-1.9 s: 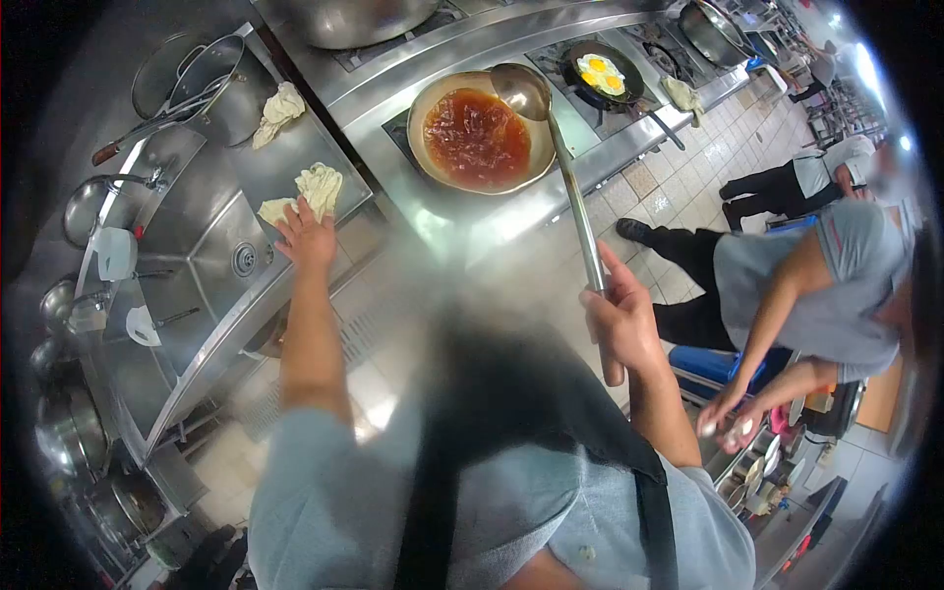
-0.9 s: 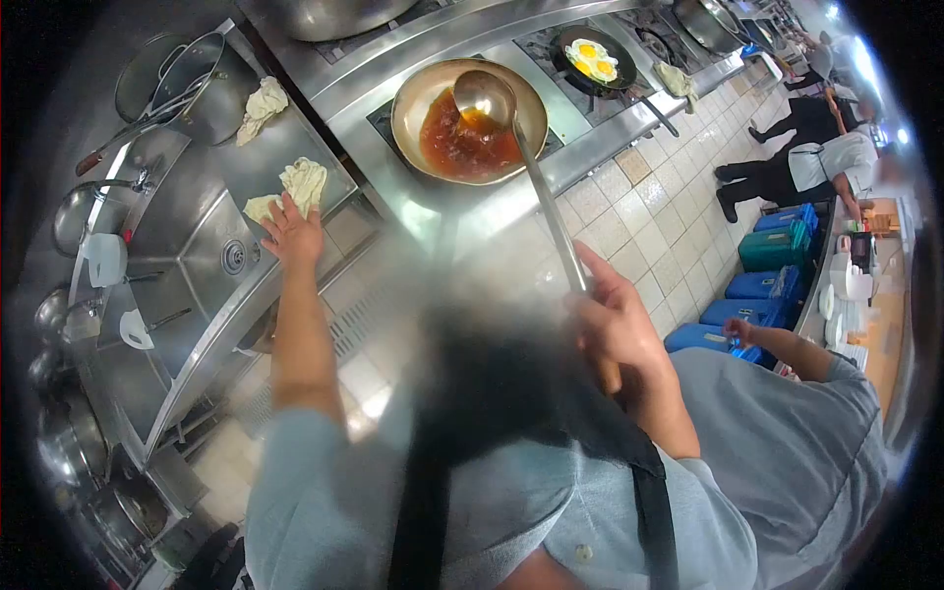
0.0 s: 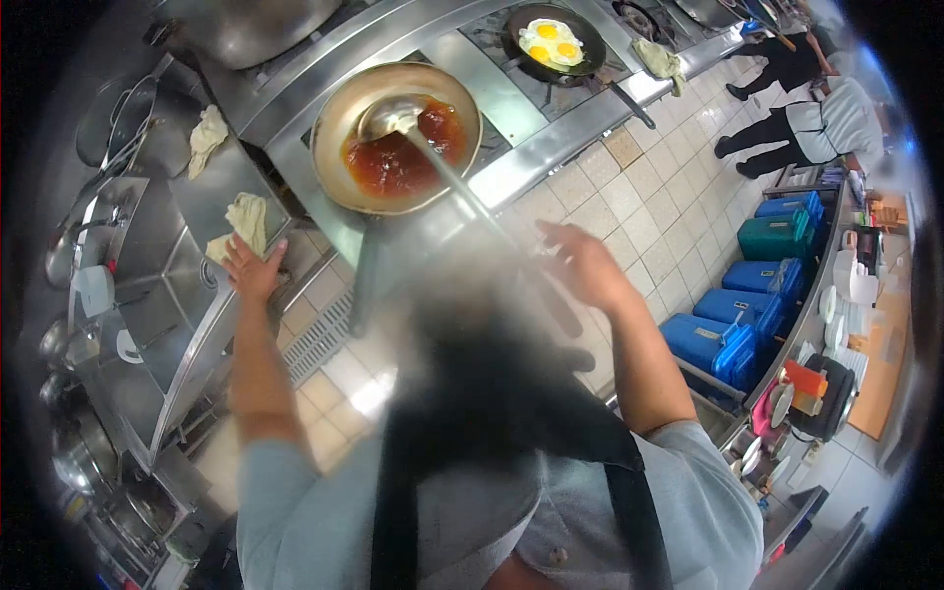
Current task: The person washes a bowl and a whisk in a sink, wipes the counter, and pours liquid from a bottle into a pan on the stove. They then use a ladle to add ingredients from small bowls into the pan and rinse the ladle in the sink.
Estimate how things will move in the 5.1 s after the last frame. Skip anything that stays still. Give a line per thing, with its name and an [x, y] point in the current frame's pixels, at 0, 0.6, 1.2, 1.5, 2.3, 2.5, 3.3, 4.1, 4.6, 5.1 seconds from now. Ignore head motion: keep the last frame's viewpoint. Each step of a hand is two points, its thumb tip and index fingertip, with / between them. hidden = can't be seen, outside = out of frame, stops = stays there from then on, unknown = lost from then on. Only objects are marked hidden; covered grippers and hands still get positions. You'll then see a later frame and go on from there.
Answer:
long steel ladle: [460, 189] [460, 189] [460, 189] [460, 189] [460, 189] [460, 189] [460, 189] [455, 186] [507, 161] [574, 295]
pale green cloth: [659, 62] [654, 56] [630, 70] [621, 81] [527, 145] [509, 105] [680, 117] [647, 64] stops
left hand: [281, 238]/[232, 228] [270, 245]/[226, 234] [268, 248]/[226, 235] [270, 244]/[228, 234] [281, 239]/[231, 228] [280, 239]/[230, 229] [281, 239]/[231, 228] [286, 242]/[230, 229] [282, 261]/[237, 233] [279, 285]/[241, 272]
right hand: [543, 258]/[543, 219] [659, 68]/[672, 47] [617, 93]/[618, 78] [598, 100]/[600, 90] [520, 162]/[513, 155] [514, 86]/[510, 72] [690, 109]/[686, 89] [510, 283]/[515, 241] [517, 324]/[536, 281] [557, 424]/[577, 397]

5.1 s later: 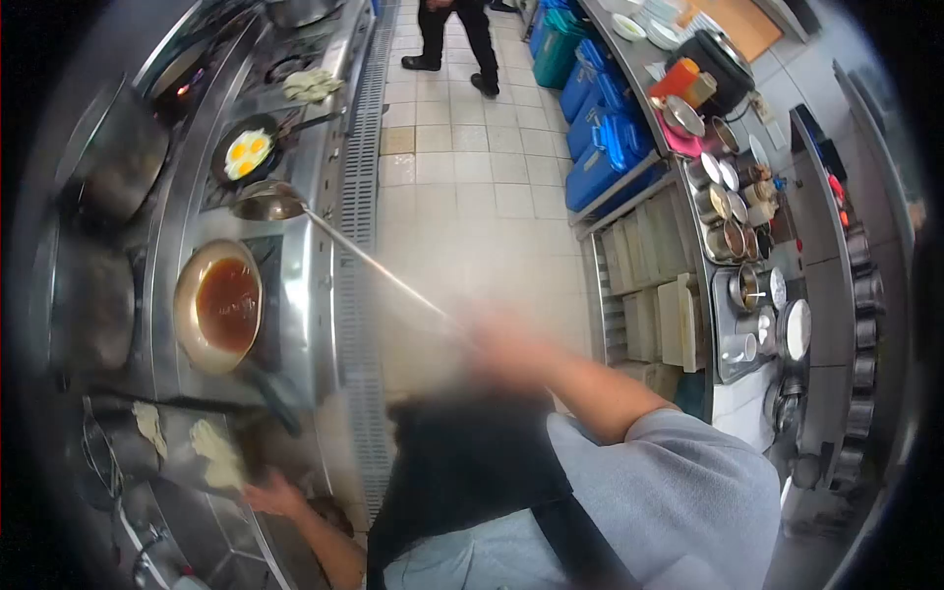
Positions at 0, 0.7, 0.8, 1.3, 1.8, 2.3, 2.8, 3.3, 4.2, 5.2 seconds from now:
long steel ladle: [361, 257] [626, 259] [628, 260] [642, 297] [632, 317] [634, 301] [658, 273] [623, 221] [631, 174] hidden
steel bowl of white starch: [683, 117] [683, 117] [683, 117] [682, 113] [679, 118] [627, 61] [636, 60] [646, 63] stops
blue bin lid: [619, 152] [619, 152] [619, 152] [619, 152] [619, 152] [619, 152] [619, 152] [616, 154] [640, 139] [642, 135]
left hand: [269, 466]/[240, 481] [483, 214]/[467, 202] [527, 179]/[514, 170] [671, 118]/[662, 122] [670, 117]/[666, 118] [615, 59]/[610, 59] [626, 56]/[627, 58] [604, 143]/[599, 145] [636, 117]/[635, 119] [639, 121]/[641, 126]
right hand: [454, 340]/[446, 306] [635, 287]/[636, 284] [635, 294]/[635, 293] [641, 323]/[641, 328] [639, 345]/[641, 349] [639, 316]/[640, 323] [644, 266]/[644, 272] [631, 219]/[633, 227] [624, 168]/[624, 173] [623, 157]/[622, 161]

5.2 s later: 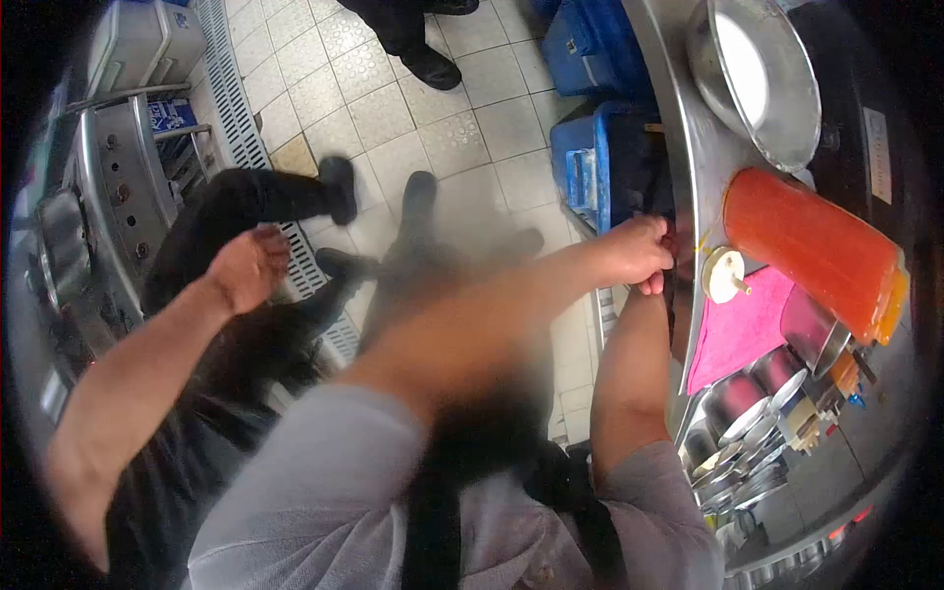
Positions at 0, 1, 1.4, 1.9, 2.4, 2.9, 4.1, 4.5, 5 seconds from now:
long steel ladle: hidden [639, 205] [613, 331] [548, 416] [557, 443] [578, 448] [349, 572] [351, 573] [337, 567]
steel bowl of white starch: [754, 80] [754, 80] [754, 80] [754, 80] [773, 77] [458, 241] [306, 573] [337, 589] [329, 581]
blue bin lid: [679, 229] [680, 235] [660, 221] [603, 168] stops
left hand: [668, 259]/[673, 252] [672, 254]/[669, 247] [675, 247]/[680, 236] [574, 196]/[570, 189] [739, 43]/[706, 26] [397, 253]/[384, 244] [310, 567]/[307, 560] [342, 582]/[338, 579] [334, 576]/[332, 571]
right hand: [636, 214]/[635, 210] [651, 245]/[645, 234] [598, 423]/[603, 384] [528, 496]/[530, 461] [531, 520]/[540, 484] [583, 508]/[588, 474] [410, 589]/[382, 580] [392, 578]/[373, 575] [363, 569]/[348, 566]

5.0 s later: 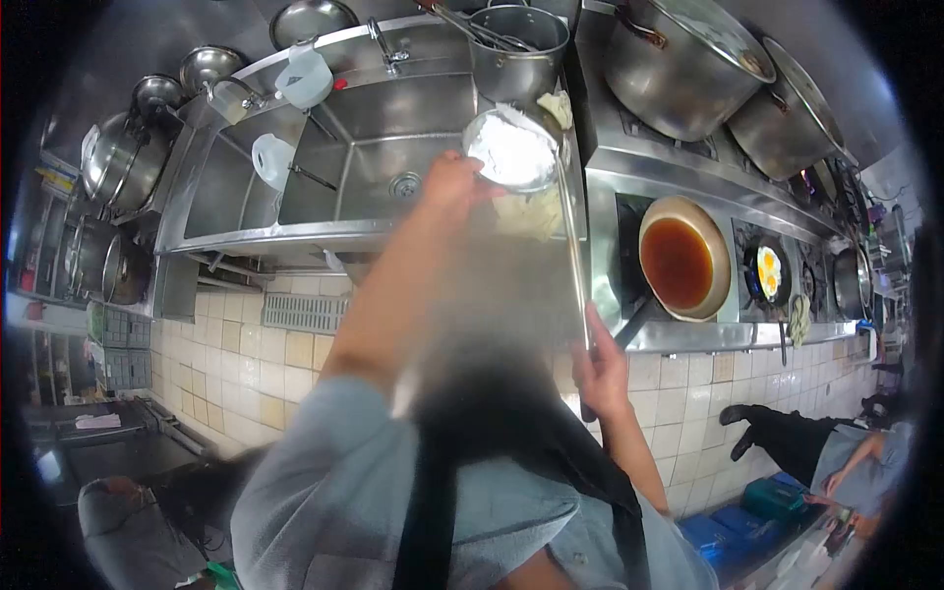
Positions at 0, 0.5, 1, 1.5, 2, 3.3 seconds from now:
long steel ladle: [572, 251] [559, 181] [449, 135] [419, 131] [368, 120] [384, 118]
left hand: [483, 158]/[478, 152] [481, 158]/[475, 142] [407, 53]/[414, 64] [417, 67]/[422, 72] [416, 82]/[420, 83] [422, 96]/[423, 97]
right hand: [577, 345]/[590, 308] [560, 280]/[576, 250] [424, 191]/[453, 179] [405, 162]/[428, 165] [374, 136]/[386, 142] [379, 138]/[394, 143]

